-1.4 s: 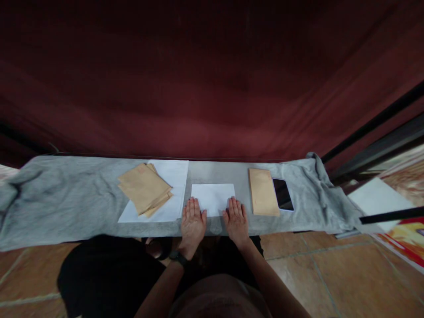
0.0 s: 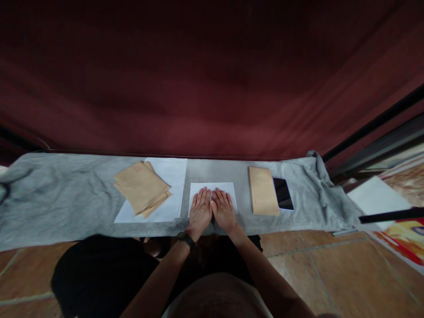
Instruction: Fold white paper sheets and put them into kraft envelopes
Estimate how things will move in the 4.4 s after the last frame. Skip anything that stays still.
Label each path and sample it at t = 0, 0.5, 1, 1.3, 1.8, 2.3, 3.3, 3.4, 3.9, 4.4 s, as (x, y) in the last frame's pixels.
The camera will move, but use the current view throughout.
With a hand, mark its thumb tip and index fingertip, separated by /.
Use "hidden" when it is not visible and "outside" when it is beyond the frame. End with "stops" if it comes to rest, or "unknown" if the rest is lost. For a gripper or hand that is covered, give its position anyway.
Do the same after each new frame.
left hand: (208, 204)/(209, 192) (207, 201)/(204, 189) (204, 200)/(197, 188) (204, 199)/(195, 188) (203, 199)/(194, 188) (210, 200)/(206, 187) (208, 194)/(204, 184) (207, 194)/(202, 183) (205, 201)/(199, 189) (207, 210)/(203, 197)
right hand: (213, 203)/(212, 193) (215, 201)/(217, 190) (224, 201)/(228, 190) (228, 201)/(233, 191) (231, 202)/(236, 192) (226, 199)/(228, 188) (219, 193)/(223, 183) (221, 193)/(226, 183) (231, 199)/(234, 189) (234, 200)/(235, 195)

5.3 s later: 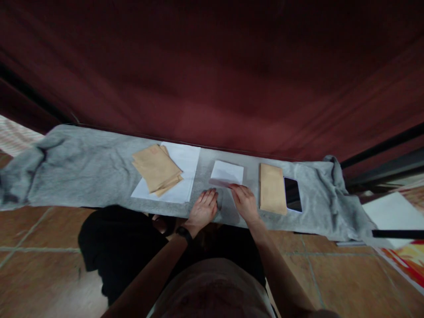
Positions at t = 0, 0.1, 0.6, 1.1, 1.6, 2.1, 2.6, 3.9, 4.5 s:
folded white paper sheet: (226, 176) (224, 183) (224, 190) (223, 195) (224, 185) stops
left hand: (214, 204)/(218, 194) (214, 206)/(217, 197) (212, 205)/(210, 192) (206, 207)/(218, 200) (210, 192)/(207, 180) (226, 207)/(228, 195) (227, 212)/(227, 197) (225, 208)/(224, 192) (222, 196)/(220, 183)
right hand: (233, 191)/(227, 187) (232, 198)/(226, 194) (239, 211)/(230, 204) (240, 213)/(234, 201) (236, 190)/(240, 181) (235, 191)/(238, 183) (227, 196)/(226, 185) (231, 195)/(234, 184) (231, 195)/(234, 184)

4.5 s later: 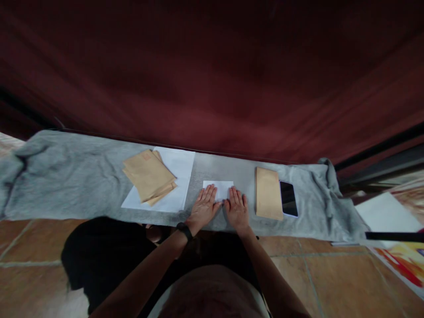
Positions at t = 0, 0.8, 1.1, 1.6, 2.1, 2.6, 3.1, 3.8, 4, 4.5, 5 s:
right hand: (227, 202)/(230, 190) (227, 202)/(230, 190) (227, 202)/(230, 190) (228, 203)/(230, 190) (227, 201)/(229, 190) (221, 189)/(218, 181) (225, 187)/(222, 183) (219, 201)/(221, 189) (224, 203)/(227, 190) (227, 206)/(231, 192) (228, 205)/(231, 192)

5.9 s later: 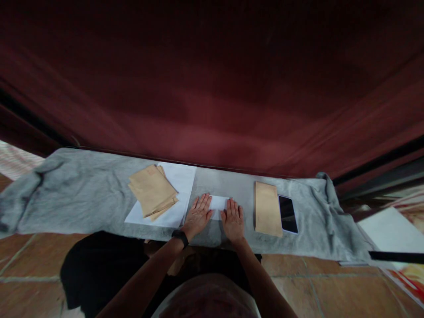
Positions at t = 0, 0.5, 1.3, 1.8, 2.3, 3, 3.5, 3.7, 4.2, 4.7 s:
left hand: (211, 212)/(211, 198) (210, 210)/(209, 197) (220, 224)/(221, 209) (220, 229)/(223, 215) (220, 231)/(223, 216) (218, 229)/(218, 212) (216, 228)/(216, 212) (216, 228)/(216, 212) (224, 219)/(225, 205) (216, 213)/(218, 200)
right hand: (224, 213)/(228, 201) (226, 214)/(231, 202) (226, 214)/(231, 202) (229, 216)/(233, 204) (223, 228)/(223, 215) (228, 235)/(230, 218) (222, 230)/(224, 215) (222, 228)/(225, 214) (224, 228)/(224, 214) (220, 215)/(221, 203)

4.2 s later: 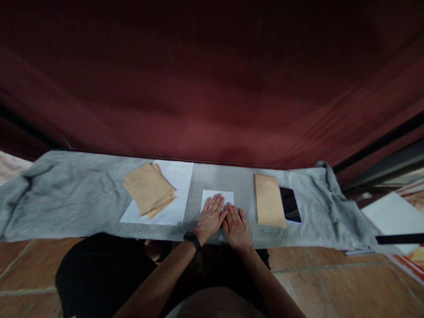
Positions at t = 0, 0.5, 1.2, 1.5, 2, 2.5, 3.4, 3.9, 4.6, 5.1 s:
left hand: (224, 213)/(224, 198) (215, 207)/(217, 195) (209, 204)/(206, 192) (207, 205)/(203, 192) (216, 215)/(218, 200) (218, 219)/(218, 204) (209, 218)/(204, 202) (208, 206)/(205, 200) (207, 201)/(204, 202) (210, 199)/(209, 195)
right hand: (224, 222)/(224, 208) (220, 209)/(220, 197) (226, 205)/(230, 193) (229, 206)/(234, 194) (222, 214)/(221, 201) (226, 216)/(229, 203) (230, 218)/(234, 204) (230, 218)/(234, 204) (224, 219)/(227, 206) (227, 206)/(221, 199)

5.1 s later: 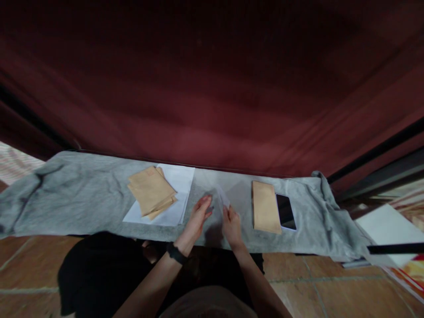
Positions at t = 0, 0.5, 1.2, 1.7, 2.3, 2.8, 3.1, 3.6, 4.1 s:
folded white paper sheet: (223, 200) (215, 210) (214, 208) (210, 207) stops
kraft envelope: (152, 190) (152, 190) (152, 190) (152, 190) (153, 190) (154, 192) (153, 193) (170, 195) (199, 225)
left hand: (209, 202)/(209, 199) (203, 214)/(202, 199) (213, 214)/(207, 202) (190, 212)/(190, 202) (164, 209)/(168, 206) (165, 215)/(172, 211) (164, 216)/(171, 212) (167, 216)/(161, 196) (198, 251)/(201, 208)
right hand: (225, 210)/(220, 203) (232, 212)/(233, 205) (231, 215)/(228, 207) (232, 216)/(229, 207) (228, 218)/(226, 208) (199, 211)/(195, 205) (178, 198)/(176, 201) (191, 194)/(190, 197) (218, 211)/(214, 213)

